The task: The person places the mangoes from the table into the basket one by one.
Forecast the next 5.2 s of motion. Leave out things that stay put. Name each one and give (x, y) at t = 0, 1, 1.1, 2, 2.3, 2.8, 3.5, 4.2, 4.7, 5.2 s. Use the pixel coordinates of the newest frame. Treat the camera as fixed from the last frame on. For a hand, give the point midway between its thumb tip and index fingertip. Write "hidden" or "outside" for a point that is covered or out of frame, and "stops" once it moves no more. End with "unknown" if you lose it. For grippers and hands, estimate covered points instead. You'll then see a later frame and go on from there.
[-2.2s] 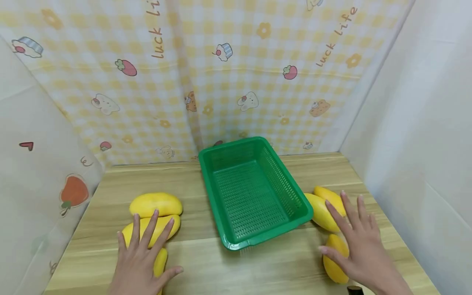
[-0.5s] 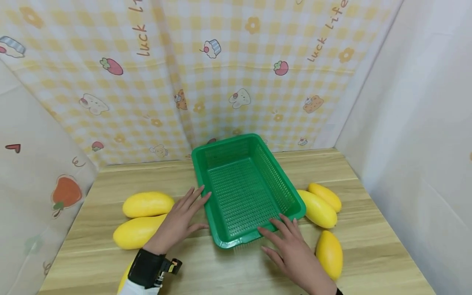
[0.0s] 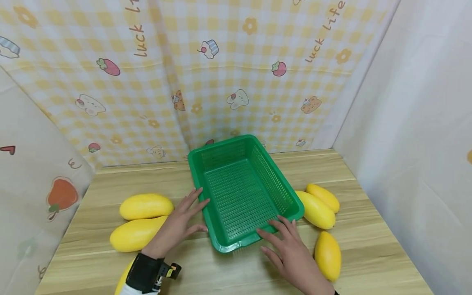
green plastic basket: (243, 192) (238, 200) (237, 201) (236, 208) (235, 209) (234, 211) (238, 212) stops
left hand: (205, 216) (208, 231) (209, 233) (224, 248) (229, 253) (231, 253) (174, 201) (170, 210) (167, 224) (169, 239)
right hand: (257, 242) (269, 240) (271, 238) (282, 236) (285, 233) (282, 228) (275, 253) (278, 252) (285, 238) (290, 230)

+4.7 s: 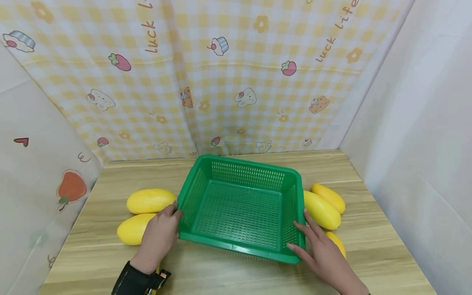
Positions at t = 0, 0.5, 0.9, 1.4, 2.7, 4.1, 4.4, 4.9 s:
green plastic basket: (242, 209) (242, 211) (243, 214) (242, 221) (241, 227) stops
yellow mango: (146, 264) (146, 264) (146, 264) (146, 264) (145, 267) (139, 258) (135, 235) (163, 207)
left hand: (174, 218) (176, 233) (182, 241) (181, 252) (139, 264) (133, 263) (128, 241) (155, 212)
right hand: (290, 237) (295, 229) (296, 227) (297, 234) (305, 232) stops

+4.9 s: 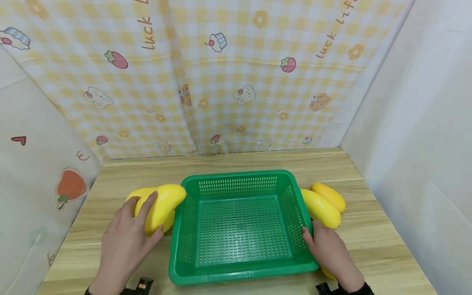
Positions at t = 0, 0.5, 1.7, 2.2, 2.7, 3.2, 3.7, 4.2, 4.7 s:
yellow mango: (157, 207) (185, 188) (231, 194) (227, 200) (223, 204) (222, 204) stops
left hand: (154, 212) (178, 192) (227, 196) (226, 200) (221, 204) (221, 205) (223, 206) (208, 200) (187, 199)

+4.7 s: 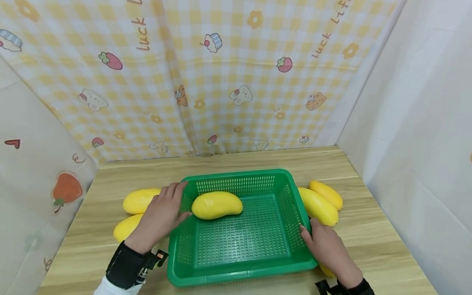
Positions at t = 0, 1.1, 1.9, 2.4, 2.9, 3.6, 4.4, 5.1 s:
yellow mango: (134, 228) (134, 228) (144, 226) (145, 226) (148, 225) (147, 227) (139, 227) (155, 195)
left hand: (185, 200) (143, 214) (121, 232) (123, 235) (128, 221) (139, 217) (130, 216) (148, 186)

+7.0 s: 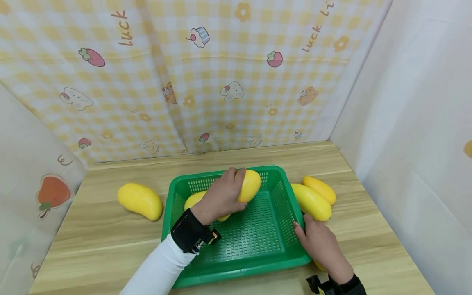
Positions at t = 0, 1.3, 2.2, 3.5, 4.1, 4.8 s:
yellow mango: (243, 190) (260, 202) (259, 202) (259, 202) (253, 205) (253, 205)
left hand: (243, 187) (262, 198) (262, 200) (266, 203) (258, 194) (204, 171)

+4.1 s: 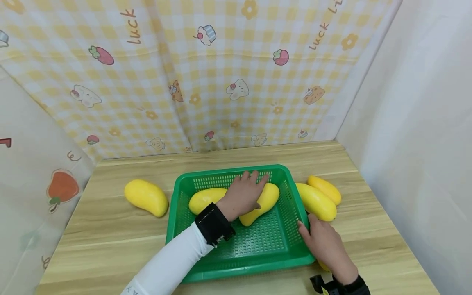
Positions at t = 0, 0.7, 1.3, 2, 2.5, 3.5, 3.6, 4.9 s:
yellow mango: (146, 197) (146, 197) (146, 197) (149, 197) (149, 197) (150, 197) (150, 197) (153, 182)
left hand: (263, 192) (209, 168) (166, 169) (144, 189) (143, 197) (140, 200) (139, 200) (139, 187)

